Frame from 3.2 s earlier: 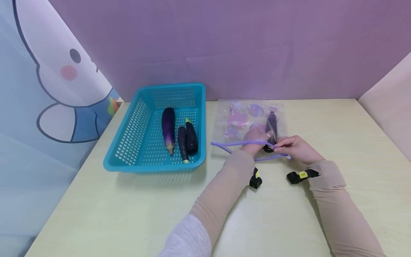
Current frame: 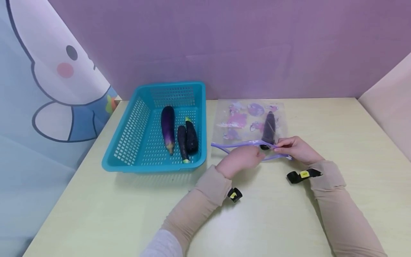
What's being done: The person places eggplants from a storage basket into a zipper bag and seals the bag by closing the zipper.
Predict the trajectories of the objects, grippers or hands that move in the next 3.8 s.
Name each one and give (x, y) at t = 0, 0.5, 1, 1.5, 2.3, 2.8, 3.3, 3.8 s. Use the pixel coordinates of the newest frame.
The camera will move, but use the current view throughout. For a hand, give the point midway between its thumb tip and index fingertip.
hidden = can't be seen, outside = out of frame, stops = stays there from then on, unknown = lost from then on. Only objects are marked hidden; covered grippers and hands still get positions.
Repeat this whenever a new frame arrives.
left hand: (261, 158) (261, 159) (262, 154) (260, 144) (260, 140) (253, 131) (241, 117) (231, 107)

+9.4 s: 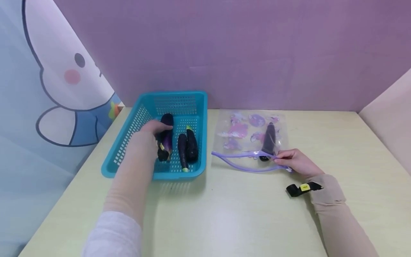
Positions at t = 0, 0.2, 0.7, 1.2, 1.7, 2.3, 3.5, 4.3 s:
long purple eggplant: (166, 136) (165, 136) (165, 136) (164, 135) (164, 135) (163, 132) (170, 120) (175, 111)
left hand: (167, 128) (166, 129) (167, 128) (166, 128) (167, 129) (164, 127) (169, 114) (174, 104)

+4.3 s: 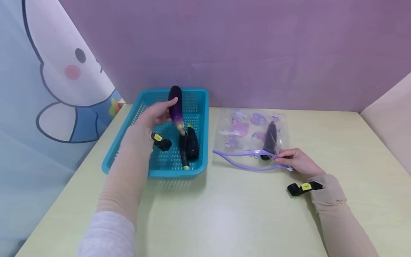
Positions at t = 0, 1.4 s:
long purple eggplant: (176, 109) (186, 102)
left hand: (175, 101) (188, 94)

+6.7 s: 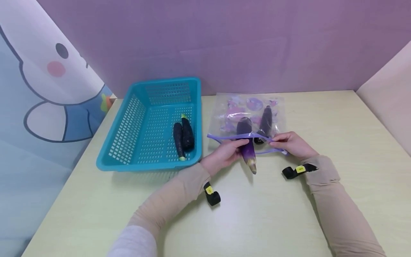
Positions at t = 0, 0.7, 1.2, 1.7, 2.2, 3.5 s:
long purple eggplant: (246, 143) (247, 140) (249, 136) (251, 135) (252, 131) (254, 127)
left hand: (247, 141) (250, 138) (253, 137) (255, 137) (254, 136) (258, 133)

